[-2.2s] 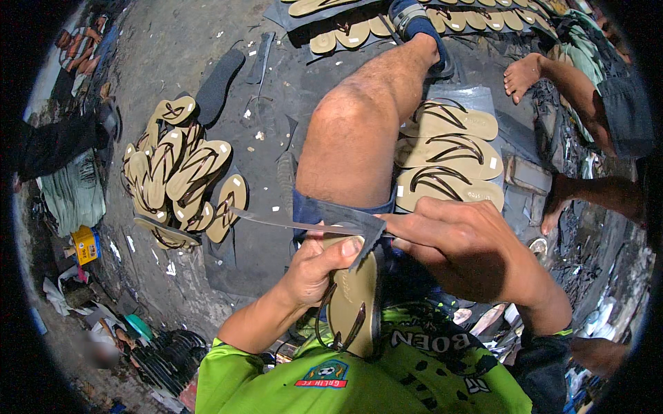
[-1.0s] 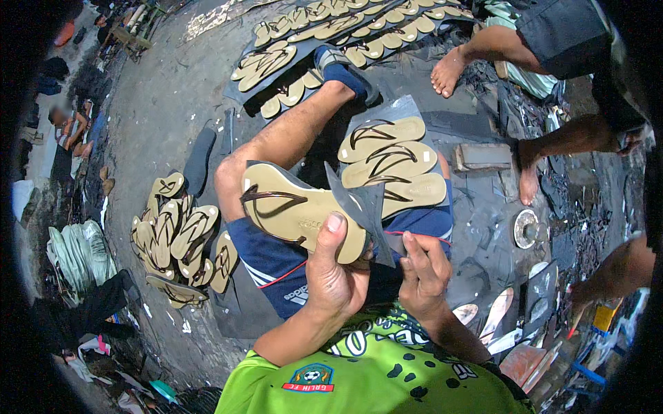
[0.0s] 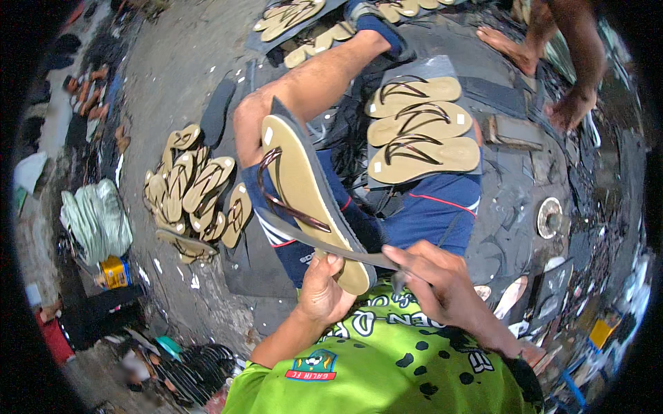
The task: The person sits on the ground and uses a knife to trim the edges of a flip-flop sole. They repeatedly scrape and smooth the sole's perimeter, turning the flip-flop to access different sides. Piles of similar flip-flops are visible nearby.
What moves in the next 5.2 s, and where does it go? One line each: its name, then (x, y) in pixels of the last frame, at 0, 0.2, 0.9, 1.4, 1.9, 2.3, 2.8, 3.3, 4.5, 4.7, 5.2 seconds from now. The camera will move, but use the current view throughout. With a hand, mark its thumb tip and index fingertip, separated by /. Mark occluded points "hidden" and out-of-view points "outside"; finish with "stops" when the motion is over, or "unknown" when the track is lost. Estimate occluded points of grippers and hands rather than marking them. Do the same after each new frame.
long-bladed knife: (347, 254) (366, 264) (325, 194) (383, 102) (344, 215) (344, 207) (311, 175) (373, 104) (380, 203) (374, 178) (385, 215)
tan flip-flop with brown straps: (311, 202) (307, 207) (315, 204) (331, 215) (310, 254) (325, 252) (329, 243) (306, 224) (296, 165) (302, 172) (312, 184)
left hand: (328, 251)/(345, 235) (329, 256)/(345, 242) (331, 251)/(357, 248) (372, 282)/(368, 260) (274, 183)/(303, 180) (299, 183)/(320, 181) (329, 191)/(339, 186) (295, 177)/(302, 167) (319, 200)/(334, 177) (333, 209)/(342, 182) (340, 238)/(343, 197)
right hand: (406, 279)/(389, 248) (412, 286)/(403, 260) (378, 225)/(370, 194) (345, 183)/(348, 168) (383, 243)/(374, 214) (396, 237)/(384, 208) (382, 198)/(364, 174) (398, 128)/(380, 119) (416, 246)/(403, 214) (413, 230)/(403, 198) (422, 254)/(409, 239)

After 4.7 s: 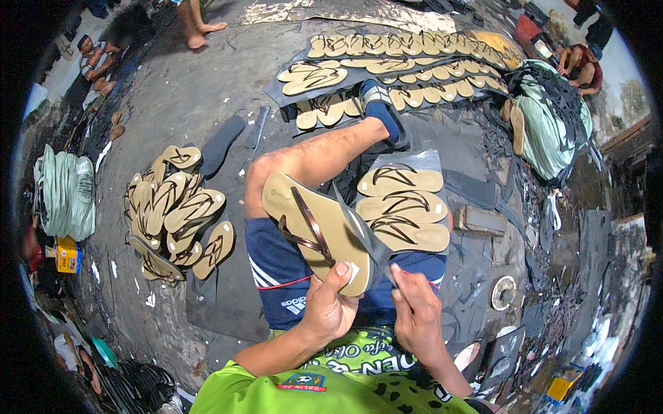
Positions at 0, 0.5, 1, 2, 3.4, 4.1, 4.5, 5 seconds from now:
long-bladed knife: (373, 248) (373, 279) (424, 229) (437, 273) hidden (296, 203) (371, 210) (370, 292)
tan flip-flop with brown straps: (317, 232) (320, 243) (257, 237) hidden hidden hidden hidden hidden
tan flip-flop with brown straps: (410, 235) (410, 235) (410, 235) (356, 235) (327, 279) (315, 299) (317, 303) (304, 294)
gray rubber sheet with two tan flip-flops: (402, 193) (402, 193) (402, 193) (401, 191) (396, 219) (404, 217) stops
left hand: (340, 267)/(346, 247) (339, 291)/(341, 259) (284, 294)/(275, 252) (392, 254)/(401, 252) (349, 290)/(353, 276) (335, 320)/(343, 313) (333, 331)/(334, 318) (267, 235)/(288, 238)
right hand: (396, 293)/(394, 267) (399, 312)/(391, 299) (433, 228)/(421, 232) (418, 298)/(407, 297) (349, 306)/(351, 281) (323, 242)/(326, 246) (349, 267)/(339, 262) (387, 335)/(372, 315)

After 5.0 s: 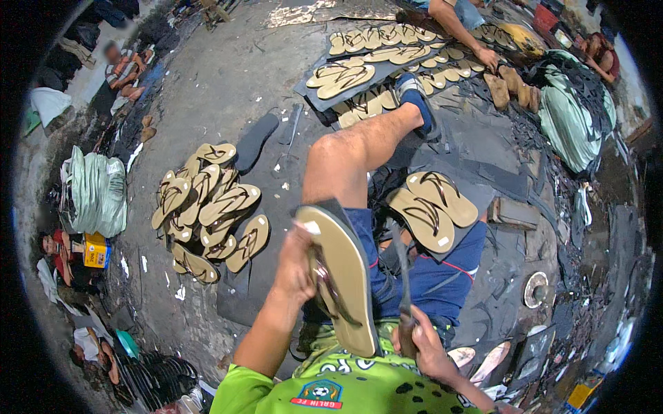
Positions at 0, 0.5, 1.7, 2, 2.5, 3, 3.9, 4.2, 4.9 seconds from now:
long-bladed knife: (404, 279) (391, 303) (403, 199) (388, 192) (421, 282) (422, 262) (368, 234) (375, 244) (430, 205)
tan flip-flop with brown straps: (338, 279) (349, 291) (370, 261) (345, 216) (372, 215) (371, 228) (347, 239) (349, 248) (377, 249)
left hand: (302, 220)/(323, 225) (333, 238)/(348, 234) (392, 231)/(395, 215) (379, 259)/(399, 252) (387, 244)/(390, 234) (379, 266)/(390, 251) (355, 303)/(357, 274) (355, 316)/(367, 294) (382, 336)/(379, 286)
right hand: (420, 323)/(405, 304) (424, 333)/(422, 311) (438, 215)/(410, 191) (432, 264)/(426, 224) (434, 313)/(446, 288) (435, 301)/(438, 271) (407, 279)/(401, 251) (413, 282)/(407, 257) (401, 283)/(402, 253)

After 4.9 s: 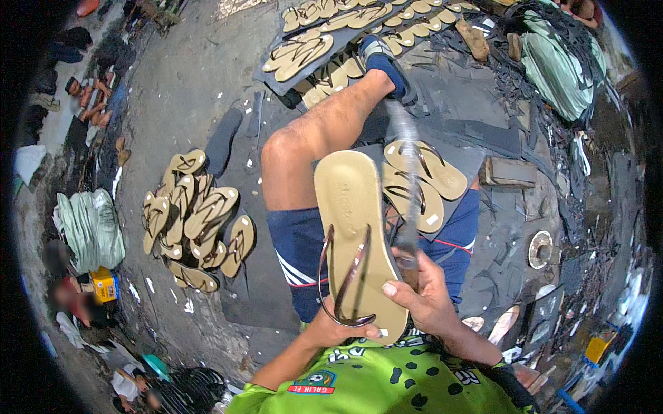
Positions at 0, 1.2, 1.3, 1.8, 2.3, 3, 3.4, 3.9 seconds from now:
long-bladed knife: (411, 191) (339, 213) (330, 208) (338, 224) (477, 153) (382, 245) (385, 248) (325, 232)
tan flip-flop with brown straps: (357, 246) (334, 273) (333, 269) (343, 269) (261, 129) (305, 209) (311, 216) (315, 231)
left hand: (375, 336)/(369, 280) (324, 217)/(344, 224) (332, 221)/(351, 227) (351, 239)/(362, 248) (204, 191)/(216, 182) (318, 219)/(333, 211) (326, 239)/(342, 229) (345, 279)/(347, 251)
right hand: (385, 286)/(386, 249) (402, 254)/(387, 221) (402, 248)/(381, 215) (420, 248)/(392, 217) (472, 211)/(454, 195) (417, 277)/(416, 249) (414, 280)/(406, 247) (378, 269)/(363, 240)

